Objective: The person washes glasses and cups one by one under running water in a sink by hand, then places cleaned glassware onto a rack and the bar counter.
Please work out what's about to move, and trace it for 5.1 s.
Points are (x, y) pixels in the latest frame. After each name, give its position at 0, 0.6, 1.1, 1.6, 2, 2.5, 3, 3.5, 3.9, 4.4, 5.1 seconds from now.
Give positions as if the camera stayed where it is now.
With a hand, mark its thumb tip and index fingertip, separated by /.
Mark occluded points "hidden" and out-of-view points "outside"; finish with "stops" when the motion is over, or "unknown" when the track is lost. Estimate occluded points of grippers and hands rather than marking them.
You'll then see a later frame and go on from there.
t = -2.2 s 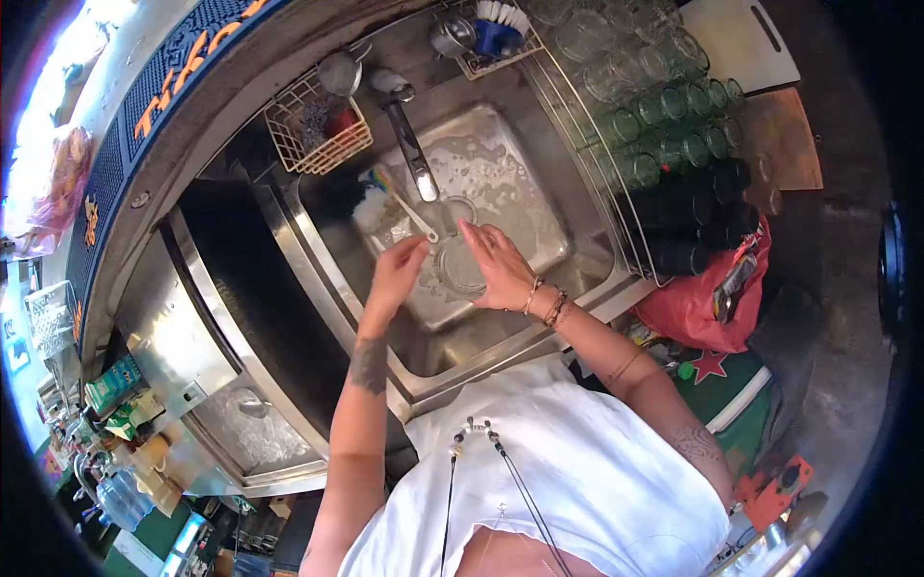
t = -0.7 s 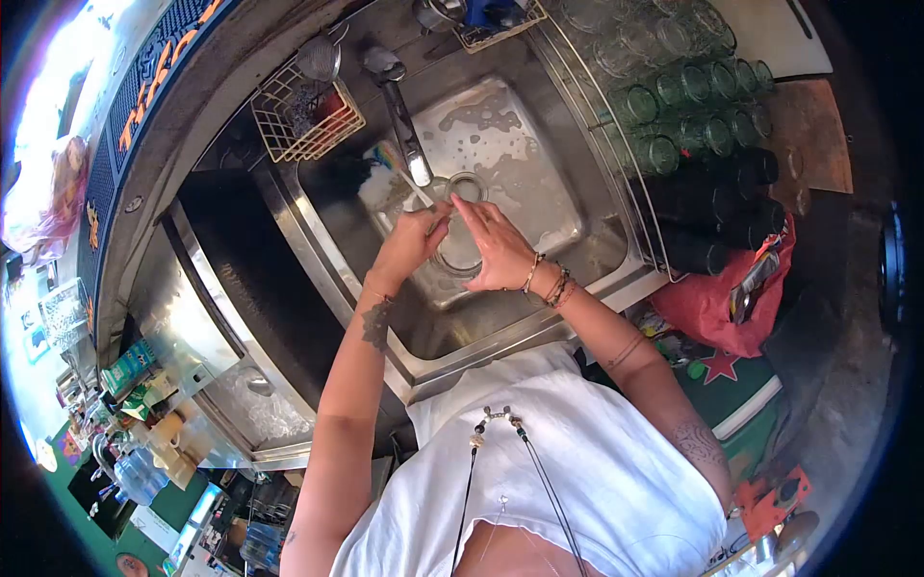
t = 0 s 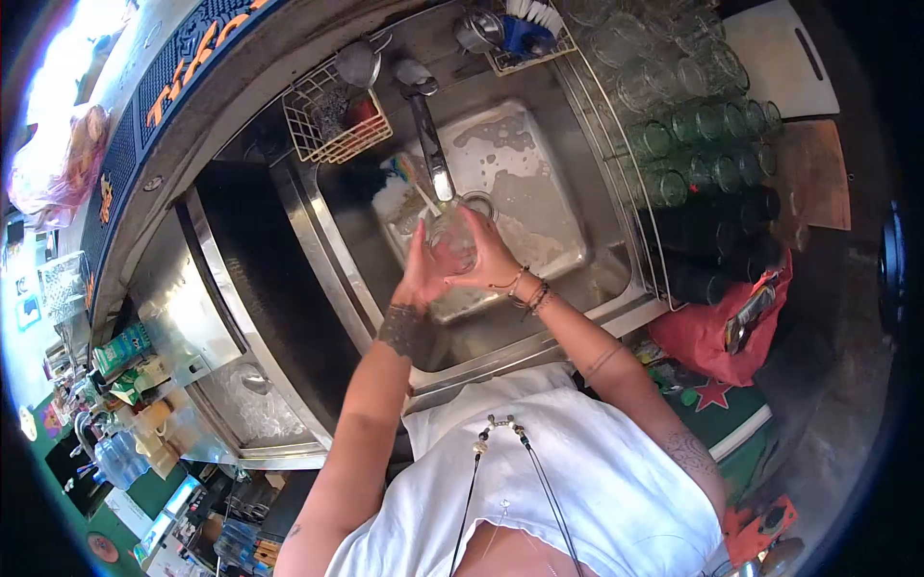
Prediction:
clear glass ashtray: (452, 245) (406, 272) (416, 259) (453, 239) (453, 235) (443, 209) (488, 43) outside outside outside outside
left hand: (425, 219)/(464, 220) (361, 260)/(399, 229) (373, 243)/(415, 229) (421, 212)/(466, 219) (424, 209)/(465, 218) (447, 201)/(418, 188) (570, 125)/outside unknown
right hand: (450, 280)/(464, 205) (316, 126)/(316, 122) (371, 201)/(373, 198) (445, 214)/(448, 212) (451, 205)/(450, 206) (464, 187)/(449, 198) (436, 213)/(426, 205) (451, 227)/(445, 225) (443, 199)/(435, 205) (471, 243)/(465, 233) (480, 259)/(482, 261)

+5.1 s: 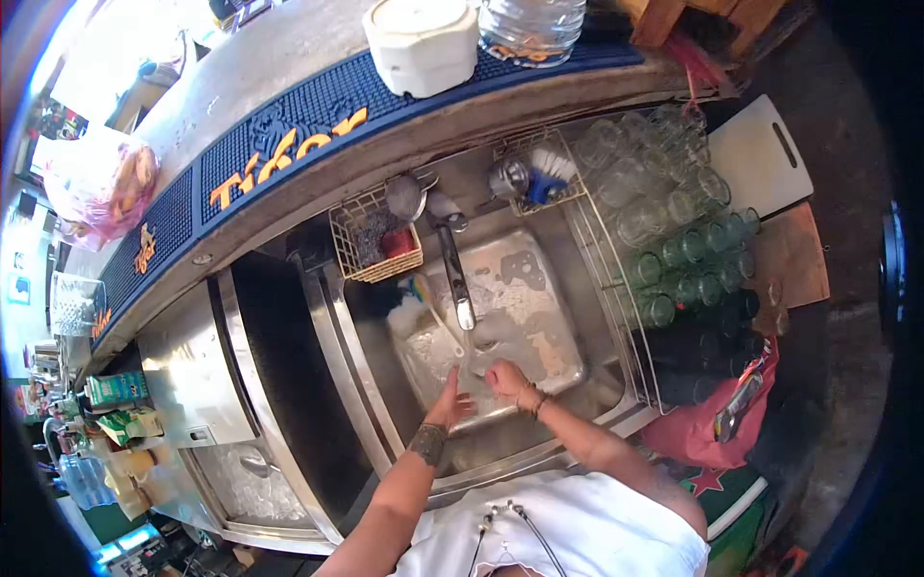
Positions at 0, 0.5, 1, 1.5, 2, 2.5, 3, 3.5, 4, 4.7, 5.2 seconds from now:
clear glass ashtray: (481, 376) (465, 351) (479, 337) (466, 337) (469, 341) (472, 337) (472, 341) (472, 354) (459, 308) (433, 54) (433, 54)
white ceramic ashtray stack: (422, 43) (422, 43) (422, 43) (422, 43) (418, 41) (272, 117) (269, 116) (269, 116) (269, 116) (269, 116) (278, 104)
left hand: (458, 368)/(455, 375) (441, 331)/(475, 328) (478, 325)/(481, 322) (468, 193)/(419, 191) (450, 64)/outside (296, 144)/(248, 79) (286, 165)/(196, 143) (491, 382)/(460, 324) (480, 360)/(466, 262) (390, 93)/(303, 38) (300, 134)/(236, 89)
right hand: (488, 378)/(490, 380) (474, 382)/(465, 356) (485, 320)/(480, 331) (460, 334)/(462, 339) (460, 342)/(471, 346) (464, 340)/(468, 334) (469, 340)/(469, 335) (488, 334)/(482, 338) (468, 342)/(461, 337) (474, 312)/(476, 312) outside

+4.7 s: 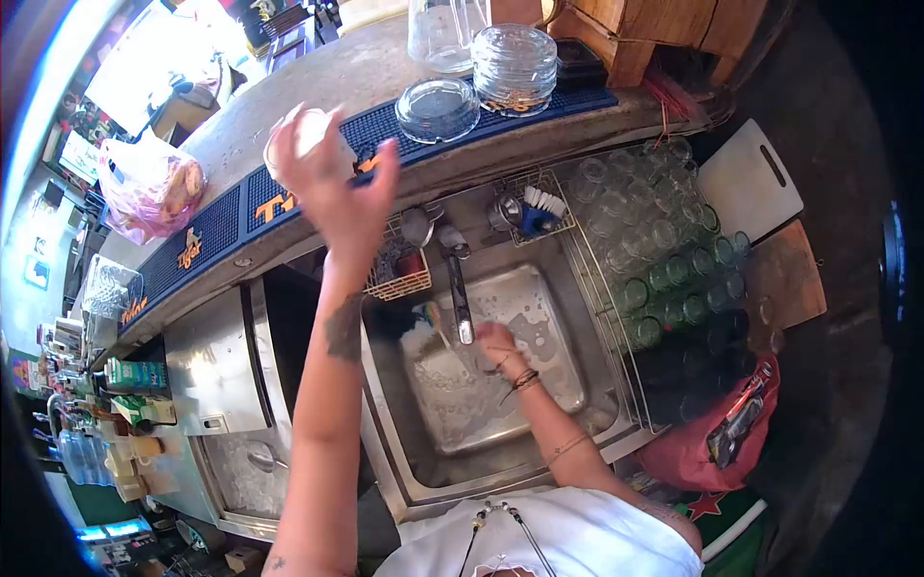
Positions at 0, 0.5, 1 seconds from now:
clear glass ashtray: (514, 52) (507, 53) (480, 41)
white ceramic ashtray stack: (308, 147) (317, 144) (329, 130)
stack of clear glass ashtrays: (514, 85) (505, 83) (487, 66)
left hand: (397, 145)/(339, 106) (334, 169)/(287, 130) (343, 160)/(288, 107)
right hand: (475, 332)/(478, 332) (479, 56)/(534, 7) (443, 66)/(496, 14)

